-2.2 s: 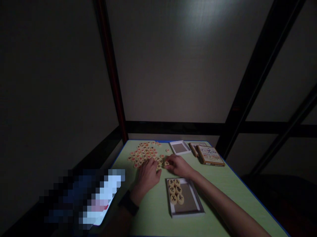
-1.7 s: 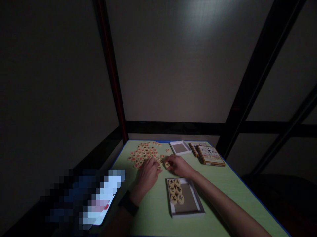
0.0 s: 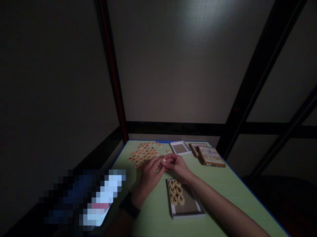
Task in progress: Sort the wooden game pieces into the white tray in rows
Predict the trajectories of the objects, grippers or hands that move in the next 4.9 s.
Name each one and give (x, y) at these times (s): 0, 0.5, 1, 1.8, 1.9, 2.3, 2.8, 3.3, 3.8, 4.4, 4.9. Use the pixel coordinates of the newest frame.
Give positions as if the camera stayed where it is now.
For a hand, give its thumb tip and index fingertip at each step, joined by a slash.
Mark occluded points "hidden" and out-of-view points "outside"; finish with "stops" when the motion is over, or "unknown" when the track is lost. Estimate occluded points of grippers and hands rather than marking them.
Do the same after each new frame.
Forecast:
round wooden piece with black character: (171, 176) (180, 200) (179, 203) (177, 210) stops
round wooden piece with black character: (164, 161) (179, 203) hidden hidden hidden hidden hidden hidden hidden hidden hidden
left hand: (160, 164)/(165, 159) (159, 174)/(166, 158) (159, 174)/(167, 161) (159, 173)/(167, 165) (159, 174)/(167, 166) (160, 175)/(166, 173) (151, 162)/(154, 161) (146, 163)/(149, 160) (139, 161)/(144, 156) (148, 166)/(147, 163) (147, 165)/(147, 165)
right hand: (161, 164)/(163, 160) (183, 204)/(179, 203) (183, 216)/(174, 211) (185, 218)/(175, 212) (186, 219)/(176, 210) (186, 219)/(176, 209) (181, 180)/(175, 181) (162, 163)/(161, 163) (163, 164)/(160, 161) (173, 169)/(166, 164) (172, 170)/(166, 164)

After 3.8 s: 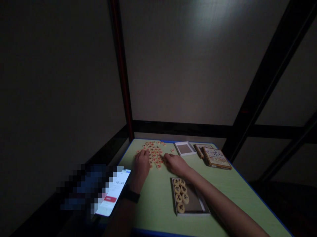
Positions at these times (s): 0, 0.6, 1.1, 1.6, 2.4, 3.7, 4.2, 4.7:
round wooden piece with black character: hidden (172, 163) (174, 166) (175, 164) (177, 162) (193, 197) (187, 206) (187, 207)
round wooden piece with black character: hidden hidden hidden (163, 160) (191, 204) (189, 208) hidden hidden
left hand: (144, 159)/(149, 154) (153, 164)/(152, 162) (152, 164)/(152, 163) (163, 163)/(165, 159) (193, 214)/(193, 207) (176, 217)/(171, 199) (179, 229)/(170, 215) (180, 226)/(171, 215)
right hand: (168, 163)/(165, 160) (178, 168)/(171, 163) (176, 169)/(170, 163) (175, 165)/(171, 161) (175, 163)/(173, 159) (192, 200)/(187, 198) (191, 213)/(182, 209) (192, 215)/(189, 209)

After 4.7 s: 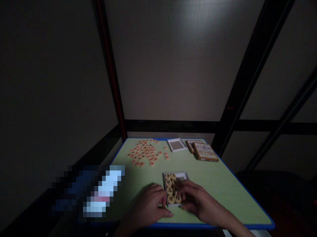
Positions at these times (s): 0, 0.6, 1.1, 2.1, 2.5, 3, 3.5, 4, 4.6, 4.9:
round wooden character piece: hidden hidden hidden (149, 158) (157, 163) (166, 161) (155, 162) hidden hidden hidden
round wooden character piece: hidden hidden hidden (147, 140) (169, 160) (173, 164) (169, 165) (169, 169) stops
left hand: (172, 216)/(163, 208) (145, 176)/(145, 173) (141, 159)/(141, 159) (147, 160)/(150, 157) (155, 166)/(159, 163) (166, 164)/(167, 160) (157, 165)/(158, 161) (162, 167)/(161, 172) (162, 169)/(163, 173) (163, 170)/(162, 174)
right hand: (182, 205)/(179, 200) (186, 183)/(182, 177) (168, 152)/(164, 153) (150, 145)/(146, 142) (171, 161)/(165, 160) (176, 167)/(171, 166) (170, 168)/(167, 165) (181, 178)/(176, 177) (180, 181)/(175, 181) (181, 182)/(175, 181)

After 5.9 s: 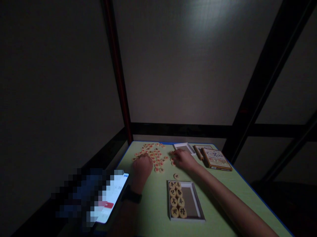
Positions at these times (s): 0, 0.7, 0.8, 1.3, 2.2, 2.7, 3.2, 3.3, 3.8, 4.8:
left hand: (148, 158)/(146, 160) (154, 165)/(156, 163) (156, 170)/(159, 164) (154, 172)/(158, 165) (159, 170)/(162, 168) (157, 170)/(160, 167) (159, 170)/(161, 167) (159, 170)/(161, 167) (161, 171)/(163, 170) (168, 171)/(170, 173)
right hand: (175, 160)/(173, 158) (175, 161)/(173, 164) (175, 161)/(172, 163) (177, 164)/(171, 163) (176, 180)/(175, 173) (174, 162)/(173, 158) (176, 164)/(171, 162) (177, 165)/(171, 162) (177, 163)/(172, 161) (178, 149)/(173, 150)

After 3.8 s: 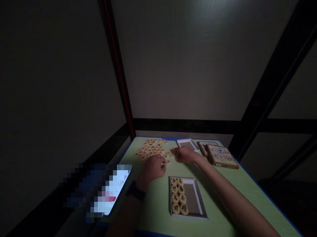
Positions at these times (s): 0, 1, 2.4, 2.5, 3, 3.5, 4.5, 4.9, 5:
round wooden piece with red character: hidden hidden hidden hidden hidden (156, 142) (190, 160) stops
left hand: (162, 166)/(165, 165) (170, 167)/(172, 169) (174, 168)/(173, 171) (174, 168)/(173, 172) (173, 172)/(172, 173) (165, 158)/(167, 158) (182, 157)/(183, 157) (182, 156)/(181, 161) (183, 158)/(182, 162)
right hand: (180, 159)/(175, 156) (181, 145)/(175, 145) (158, 146)/(156, 146) (155, 145)/(152, 146) (149, 149)/(147, 149) (158, 145)/(156, 145) (189, 162)/(186, 158) (187, 164)/(184, 160) (185, 164)/(184, 161)

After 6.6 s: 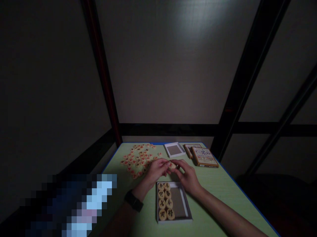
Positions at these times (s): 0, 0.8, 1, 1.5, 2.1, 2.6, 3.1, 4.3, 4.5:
round wooden piece with red character: (172, 166) (172, 167) (173, 167) (175, 181) (173, 186) (176, 186) (173, 186) stops
round wooden piece with red character: (169, 169) (171, 169) (172, 169) (175, 184) (173, 189) stops
left hand: (173, 163)/(171, 165) (174, 164)/(172, 165) (174, 165)/(172, 166) (166, 158)/(166, 166) (167, 164)/(169, 174) (167, 166)/(169, 176) (168, 166)/(169, 177) (156, 156)/(159, 160) (136, 152)/(138, 155)
right hand: (172, 168)/(169, 163) (173, 168)/(170, 165) (173, 169)/(170, 166) (174, 183)/(171, 177) (172, 190)/(171, 187) (181, 191)/(174, 186) (172, 192)/(172, 185) (180, 171)/(181, 177) (179, 173)/(182, 183)

